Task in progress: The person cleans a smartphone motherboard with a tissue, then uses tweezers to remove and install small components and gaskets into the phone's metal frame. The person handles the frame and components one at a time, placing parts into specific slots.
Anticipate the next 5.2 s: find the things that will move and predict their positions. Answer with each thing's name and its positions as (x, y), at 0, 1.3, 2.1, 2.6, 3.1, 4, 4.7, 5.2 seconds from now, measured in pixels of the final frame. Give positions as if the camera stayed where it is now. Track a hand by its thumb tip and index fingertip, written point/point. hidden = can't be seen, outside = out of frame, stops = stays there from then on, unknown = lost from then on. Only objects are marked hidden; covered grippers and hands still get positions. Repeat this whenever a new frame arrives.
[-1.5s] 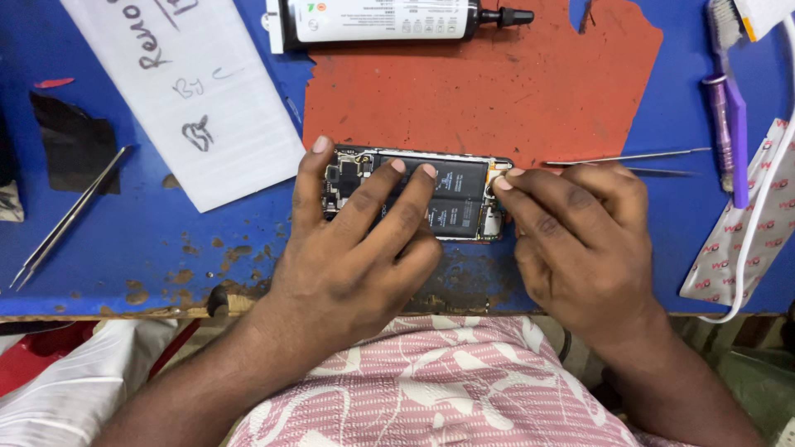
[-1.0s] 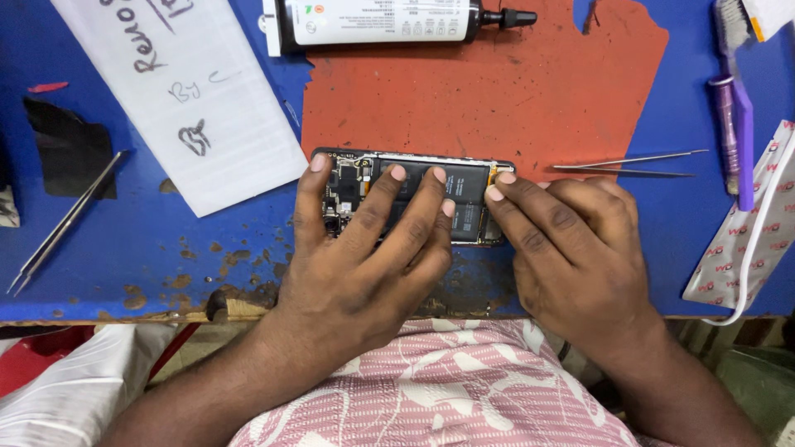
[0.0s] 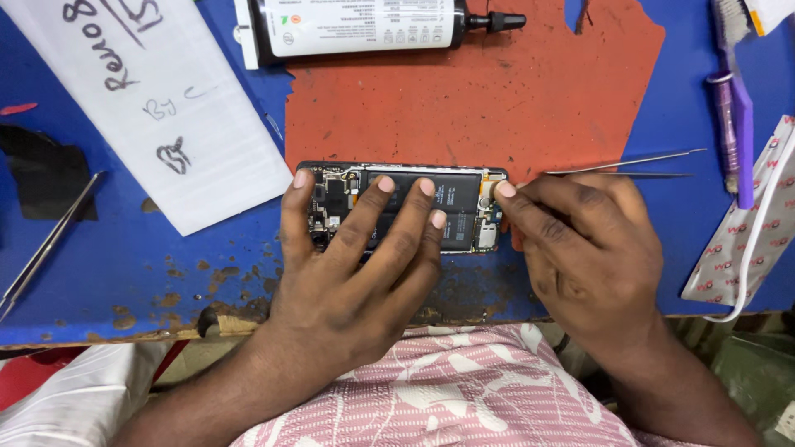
left hand: (430, 263)/(422, 233) (455, 250)/(469, 190) (436, 251)/(469, 194) (416, 280)/(430, 217) (389, 295)/(396, 250) (385, 293)/(394, 249) (349, 258)/(352, 214) (367, 250)/(352, 180)
right hand: (515, 214)/(502, 182) (515, 233)/(498, 196) (515, 210)/(507, 191) (462, 256)/(457, 208) (468, 262)/(462, 208) (448, 253)/(423, 210) (454, 258)/(419, 200) (452, 259)/(417, 204)

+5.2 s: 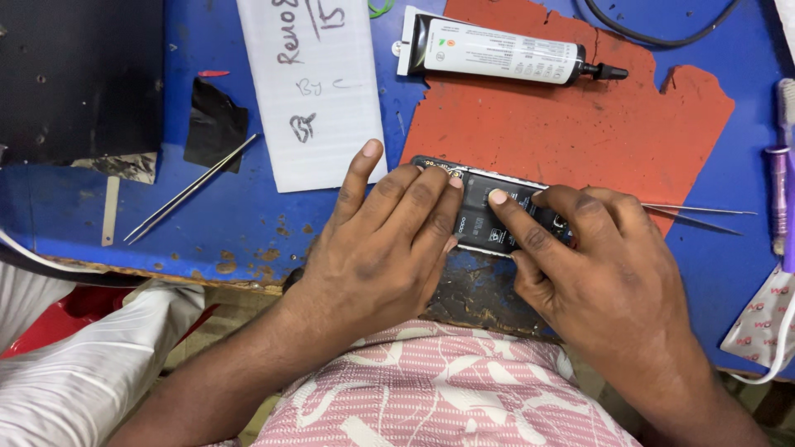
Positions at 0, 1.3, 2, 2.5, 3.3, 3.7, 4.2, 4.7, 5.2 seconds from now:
left hand: (447, 242)/(450, 180) (394, 241)/(421, 222) (408, 233)/(429, 179) (416, 234)/(439, 176) (425, 250)/(445, 213) (417, 240)/(439, 210) (426, 233)/(436, 207) (423, 239)/(442, 222) (432, 234)/(455, 189)
right hand: (516, 261)/(498, 207) (527, 261)/(506, 206) (525, 260)/(506, 204) (526, 258)/(506, 202) (528, 260)/(509, 204) (526, 259)/(508, 203) (526, 253)/(507, 198) (529, 252)/(511, 195) (532, 254)/(523, 199)

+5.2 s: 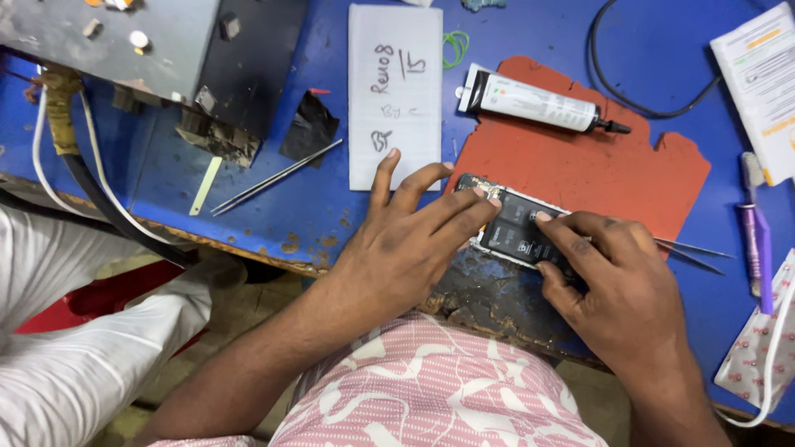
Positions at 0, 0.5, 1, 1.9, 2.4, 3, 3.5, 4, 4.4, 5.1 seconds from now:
white tissue: hidden hidden hidden (524, 339) (487, 251) (489, 258) (488, 258) (512, 251) (496, 244) (506, 262)
left hand: (464, 240)/(490, 202) (405, 23)/(423, 6) (547, 381)/(569, 371) (444, 277)/(445, 256) (448, 245)/(458, 219) stops
right hand: (544, 270)/(543, 220) (587, 267)/(600, 250) (627, 267)/(638, 258) (502, 319)/(514, 308) (477, 256)/(465, 231) (479, 258)/(467, 234) (476, 255)/(466, 232) (509, 240)/(504, 225) (484, 242)/(475, 219) (502, 267)/(492, 246)

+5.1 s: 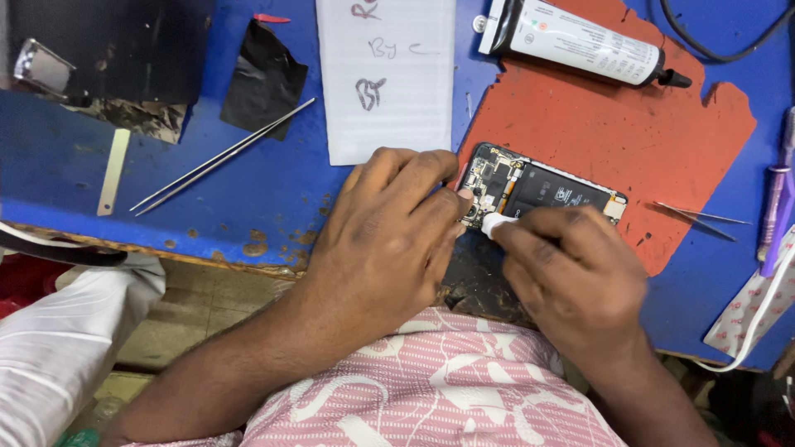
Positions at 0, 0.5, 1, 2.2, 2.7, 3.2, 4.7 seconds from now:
white tissue: (496, 225) (498, 228) (502, 229) (587, 120) stops
right hand: (510, 250)/(504, 229) (510, 250)/(506, 227) (511, 251)/(509, 230) (697, 94)/(715, 81) (690, 92)/(708, 80) (728, 145)/(739, 132) outside/(658, 200)

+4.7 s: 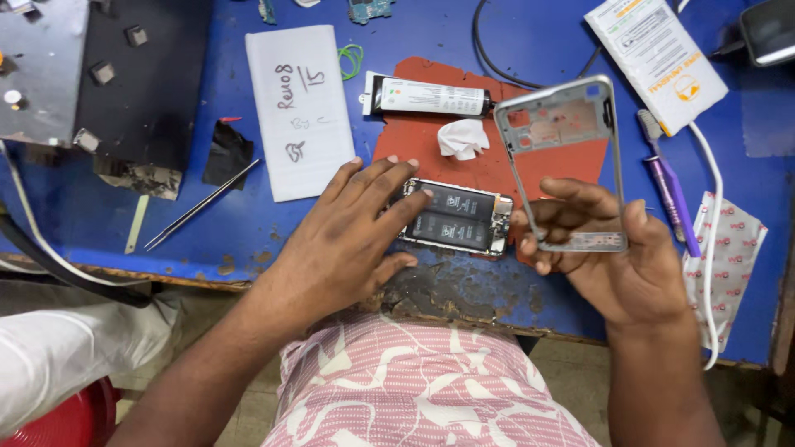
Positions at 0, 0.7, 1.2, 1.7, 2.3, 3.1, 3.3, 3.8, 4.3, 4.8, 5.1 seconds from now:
opened smartphone with exposed battery: (440, 216) (440, 216) (440, 216) (440, 216) (442, 224) (496, 150) (606, 63) (652, 61) (640, 61) stops
bare silver phone frame: (562, 168) (580, 163) (528, 159) (543, 132) (592, 133) outside outside (732, 218) (437, 217) (443, 206) (443, 206)
straight metal tweezers: (583, 208) (583, 208) (583, 208) (583, 208) (583, 208) (583, 208) (583, 208) (583, 208) (583, 208) (589, 213) (608, 222)
left hand: (412, 264)/(423, 190) (427, 273)/(429, 217) (422, 279)/(426, 242) (414, 239)/(410, 164) (406, 240)/(421, 168) (490, 132)/(495, 100) (455, 87)/(469, 41) (223, 182)/(242, 167) (281, 145)/(314, 136) (216, 131)/(293, 105) (250, 190)/(305, 134)
right hand: (645, 201)/(545, 188) (607, 226)/(560, 174) (531, 221)/(585, 147) (542, 198)/(609, 131) (568, 203)/(666, 142) (736, 265)/outside (744, 267)/outside (665, 288)/(768, 236) (468, 269)/(493, 195) (614, 249)/(626, 250) (666, 255)/(660, 247)

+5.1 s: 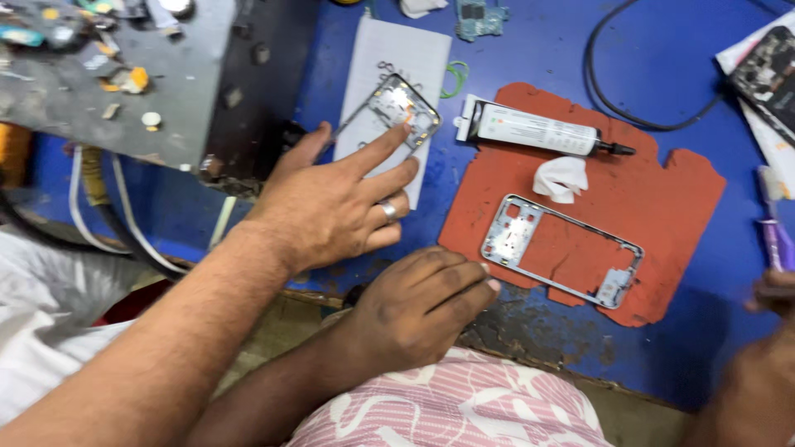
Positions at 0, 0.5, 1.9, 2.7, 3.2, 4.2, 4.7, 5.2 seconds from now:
phone frame with orange flex cable: (376, 134) (376, 134) (392, 166) (485, 315) (491, 307) (482, 313) stops
straight metal tweezers: (705, 261) (761, 296) hidden (593, 269) (662, 296) (615, 320) (616, 313) (604, 307)
left hand: (336, 191)/(400, 141) (452, 301)/(472, 280) (422, 199)/(396, 112) (497, 284)/(503, 214) (489, 275)/(497, 232) (481, 279)/(491, 240) stops
right hand: (764, 302)/(757, 292) (753, 301)/(760, 282) (753, 304)/(775, 291) (543, 288)/(535, 248) (609, 285)/(615, 274) (549, 301)/(577, 291) (554, 301)/(582, 293) (547, 300)/(580, 296)

